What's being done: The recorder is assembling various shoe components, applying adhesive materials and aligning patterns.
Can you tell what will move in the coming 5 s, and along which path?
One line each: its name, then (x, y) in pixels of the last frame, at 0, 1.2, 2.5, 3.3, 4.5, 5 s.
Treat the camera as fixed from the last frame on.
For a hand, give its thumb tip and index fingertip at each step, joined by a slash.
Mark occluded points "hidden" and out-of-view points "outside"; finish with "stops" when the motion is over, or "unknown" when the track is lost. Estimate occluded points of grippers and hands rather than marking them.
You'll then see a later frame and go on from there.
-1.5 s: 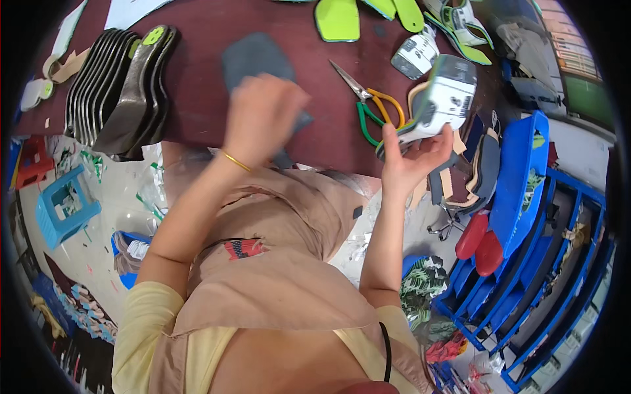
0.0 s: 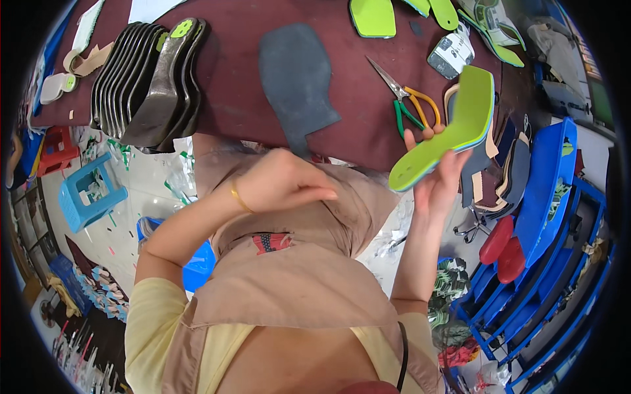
lime green insole board with white labelled underside: (454, 136) (399, 115) (349, 127) (327, 144) (380, 131) (371, 123)
dark metallic leather cover with grey backing: (298, 84) (334, 113) (305, 130) (287, 148) (350, 129) (341, 123)
left hand: (320, 201)/(326, 201) (319, 97)/(338, 97) (294, 98)/(343, 92) (298, 93)/(325, 101) (194, 204)/(206, 212) (224, 263)/(227, 272)
right hand: (448, 154)/(453, 125) (384, 158)/(398, 103) (334, 171)/(355, 153) (344, 152)/(331, 143) (415, 120)/(393, 97) (405, 114)/(384, 90)

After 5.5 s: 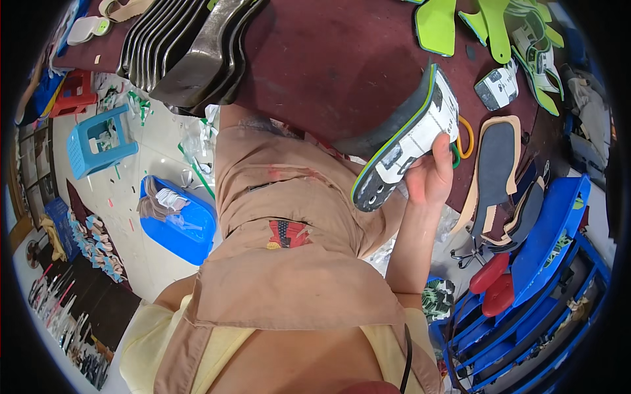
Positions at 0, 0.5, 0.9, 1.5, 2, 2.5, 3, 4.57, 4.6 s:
lime green insole board with white labelled underside: (414, 138) (399, 132) (405, 141) (391, 105) (358, 83) (354, 83) (368, 99) (382, 117) (382, 117)
dark metallic leather cover with grey backing: (386, 130) (377, 121) (373, 129) (413, 148) (329, 95) (327, 93) (324, 96) (365, 81) (366, 80)
left hand: (225, 239)/(225, 248) (248, 156)/(250, 148) (336, 100)/(364, 124) (320, 43)/(367, 71) (379, 105)/(386, 94) (374, 106)/(388, 109) (386, 140)/(397, 124) (379, 112)/(396, 110) (380, 112)/(396, 110)
right hand: (448, 139)/(433, 111) (434, 141)/(419, 106) (414, 165)/(412, 117) (350, 132)/(368, 116) (376, 118)/(381, 96) (417, 120)/(403, 124) (407, 112)/(393, 135) (426, 149)/(425, 151) (423, 148)/(423, 152)

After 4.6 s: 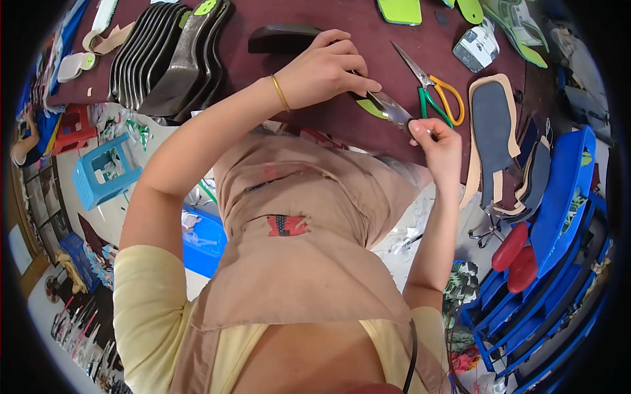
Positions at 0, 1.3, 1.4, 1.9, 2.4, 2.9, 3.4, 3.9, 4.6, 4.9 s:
lime green insole board with white labelled underside: (363, 97) (333, 134) (330, 132) (315, 142) (323, 164) (320, 166) (339, 126) (340, 124) (345, 122) (336, 130)
dark metallic leather cover with grey backing: (340, 64) (322, 154) (316, 153) (313, 152) (320, 179) (318, 180) (335, 143) (339, 142) (343, 142) (332, 147)
scissors with green and yellow handles: (427, 83) (427, 83) (427, 83) (431, 85) (383, 110) (386, 114) (413, 64) stops
left hand: (358, 91)/(374, 86) (370, 103)/(369, 96) (371, 100)/(367, 93) (332, 55)/(336, 72) (338, 61)/(348, 82) (350, 78)/(358, 95) (351, 57)/(372, 67) (347, 47)/(368, 58) (358, 76)/(365, 68) (348, 63)/(367, 72)
right hand: (411, 121)/(412, 126) (373, 107)/(374, 100) (372, 107)/(373, 95) (444, 117)/(448, 97) (357, 148)/(381, 88) (365, 132)/(379, 94) (381, 95)/(374, 71) (369, 103)/(376, 101) (367, 89)/(378, 100) (370, 96)/(384, 98)

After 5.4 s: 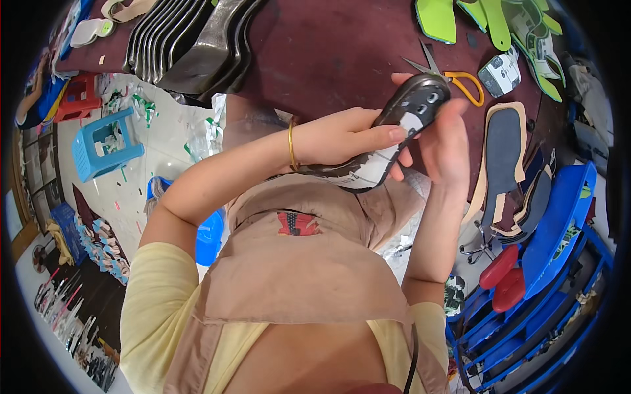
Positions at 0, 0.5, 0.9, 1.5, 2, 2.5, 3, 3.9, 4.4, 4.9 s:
lime green insole board with white labelled underside: (383, 148) (372, 118) (362, 99) (227, 34) (269, 50) (233, 64) (234, 62) stops
dark metallic leather cover with grey backing: (360, 161) (331, 143) (344, 109) (223, 47) (269, 59) (230, 74) (230, 69) stops
small stack of dark metallic covered insoles: (214, 52) (214, 52) (214, 52) (214, 52) (236, 66) (213, 84) (208, 71) (221, 69) stops
left hand: (403, 117)/(413, 145) (379, 54)/(406, 109) (352, 18)/(387, 56) (246, 18)/(215, 26) (264, 44)/(233, 2) (228, 44)/(214, 21) (187, 46)/(181, 34) (112, 50)/(111, 47) (137, 24)/(141, 25) (135, 23)/(141, 25)
right hand: (440, 97)/(405, 85) (364, 164)/(402, 79) (430, 113)/(407, 63) (376, 83)/(375, 76) (261, 52)/(283, 15) (243, 51)/(263, 21) (259, 39)/(237, 17) (252, 42)/outside (219, 33)/(206, 5) (195, 15)/outside

